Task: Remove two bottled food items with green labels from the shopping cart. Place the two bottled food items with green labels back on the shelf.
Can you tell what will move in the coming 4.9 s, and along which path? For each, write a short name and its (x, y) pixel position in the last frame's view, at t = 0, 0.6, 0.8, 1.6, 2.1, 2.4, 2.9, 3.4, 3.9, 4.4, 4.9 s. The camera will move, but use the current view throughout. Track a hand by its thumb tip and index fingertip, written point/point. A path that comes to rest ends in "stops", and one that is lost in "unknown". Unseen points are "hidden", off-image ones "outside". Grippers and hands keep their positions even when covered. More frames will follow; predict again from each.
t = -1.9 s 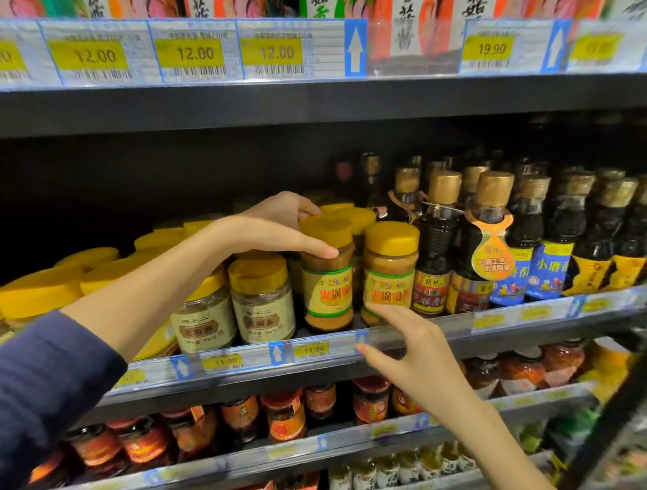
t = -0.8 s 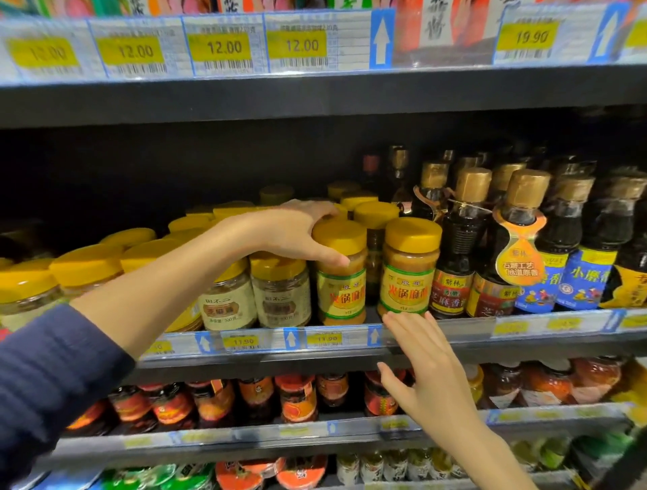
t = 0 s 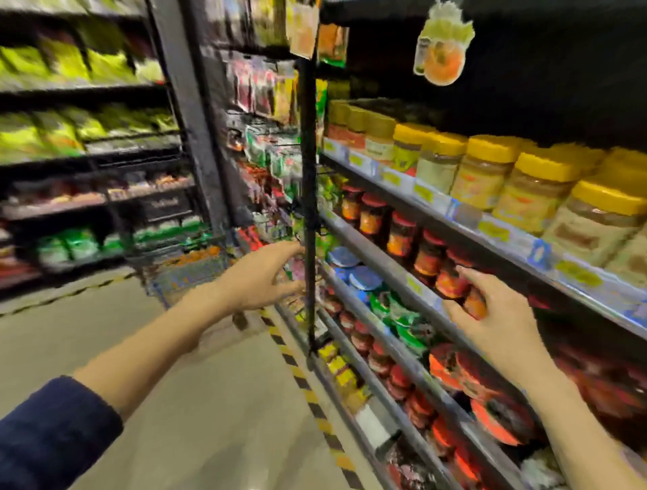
dark sauce bottle with green label and orange cap: hidden (190, 246) (190, 246) (190, 246) (190, 246) (190, 246) (185, 246) (182, 245) (173, 228) (163, 168) (230, 115)
dark sauce bottle with green label and orange cap: hidden (208, 242) (208, 242) (208, 242) (208, 242) (208, 242) (208, 242) (207, 244) (198, 231) (190, 168) (246, 110)
left hand: (311, 281)/(309, 244) (69, 253)/(63, 233) (74, 237)/(68, 221) (156, 218)/(151, 217) (183, 234)/(173, 244) (189, 251)/(184, 257) (190, 250)/(180, 252) (186, 247)/(179, 253) (179, 233)/(173, 235) (167, 175)/(158, 172) (221, 133)/(221, 120)
right hand: (444, 305)/(455, 272) (160, 232)/(163, 211) (148, 214)/(151, 199) (185, 202)/(187, 200) (200, 228)/(200, 227) (204, 239)/(208, 237) (203, 247)/(217, 239) (200, 248)/(216, 246) (189, 235)/(200, 236) (185, 179)/(190, 169) (225, 118)/(254, 115)

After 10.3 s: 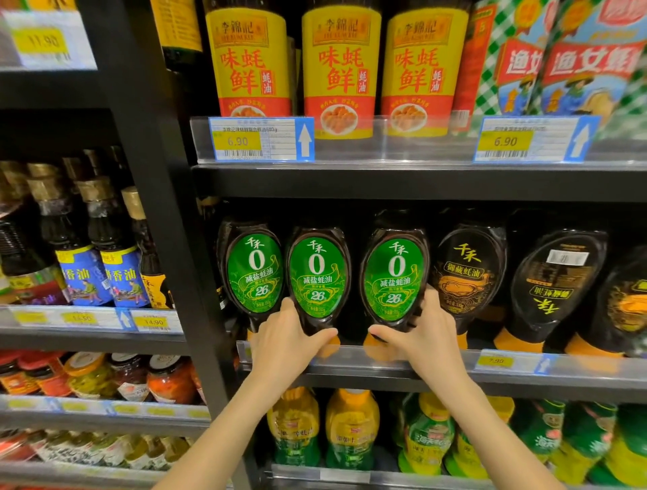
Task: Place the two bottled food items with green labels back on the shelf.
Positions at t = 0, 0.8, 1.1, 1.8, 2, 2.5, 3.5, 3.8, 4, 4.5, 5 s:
dark sauce bottle with green label and orange cap: (317, 284) (318, 283) (320, 279) (320, 279) (320, 279) (320, 279) (328, 279) (331, 280) (330, 278) (328, 285) (328, 285)
left hand: (336, 322)/(297, 313) (328, 322)/(296, 300) (374, 337)/(341, 300) (404, 319)/(363, 305) (405, 317)/(364, 302) (356, 325)/(336, 310) (343, 321)/(309, 330) (346, 320)/(312, 328) (341, 320)/(311, 332) (307, 387)/(305, 337) outside
right hand: (369, 328)/(412, 284) (386, 322)/(420, 274) (416, 268)/(429, 223) (403, 240)/(386, 217) (404, 240)/(388, 214) (364, 266)/(351, 203) (331, 245)/(318, 209) (332, 246)/(318, 208) (330, 248)/(321, 207) (353, 304)/(346, 233) outside/(230, 427)

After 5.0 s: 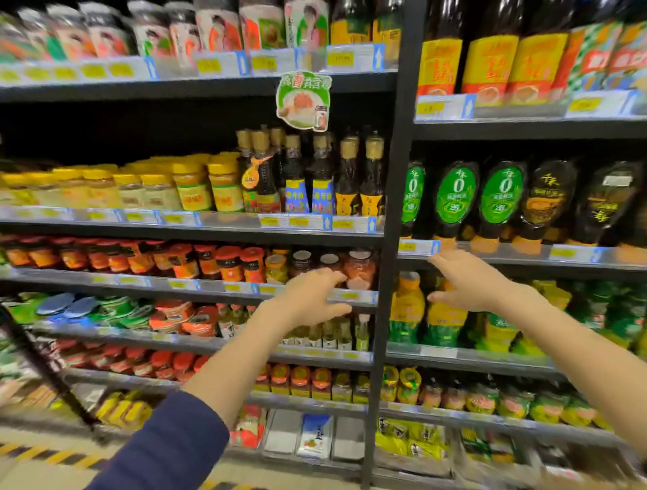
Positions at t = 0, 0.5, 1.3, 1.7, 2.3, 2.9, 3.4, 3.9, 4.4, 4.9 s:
sesame paste jar with yellow lid and green-edged label: (226, 188) (226, 188) (226, 188) (222, 187) (224, 188) (215, 187) (211, 185) (201, 185) stops
left hand: (350, 303)/(345, 275) (212, 284)/(208, 256) (171, 183)/(172, 164) (190, 166)/(200, 148) (190, 170)/(203, 156) (189, 171)/(201, 155) (187, 172)/(198, 154) (150, 174)/(162, 153) (125, 177)/(138, 163) (124, 181)/(141, 168)
right hand: (427, 295)/(426, 256) (286, 276)/(290, 246) (199, 180)/(199, 154) (204, 170)/(214, 147) (211, 174)/(221, 153) (210, 178)/(215, 156) (208, 176)/(212, 154) (174, 164)/(181, 146) (135, 180)/(161, 160) (141, 181)/(162, 164)

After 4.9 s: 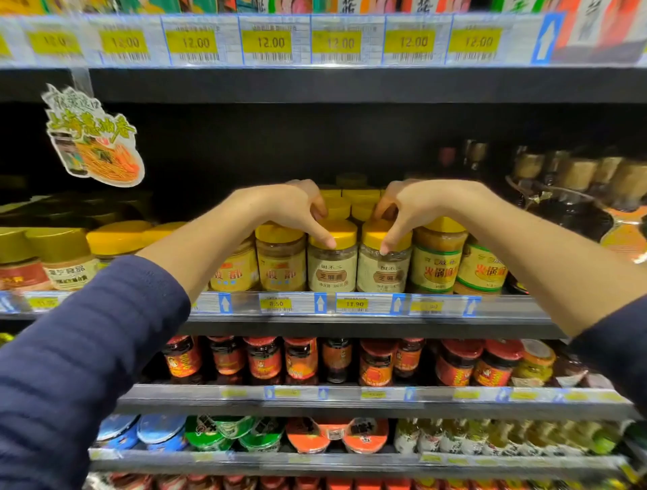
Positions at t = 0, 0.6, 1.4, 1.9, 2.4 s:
left hand: (340, 245)/(325, 214) (340, 241)/(324, 208) (232, 247)/(226, 210) (232, 245)/(226, 207) (234, 246)/(224, 197)
right hand: (374, 245)/(372, 210) (369, 249)/(369, 214) (257, 238)/(272, 195) (255, 238)/(276, 201) (258, 241)/(271, 196)

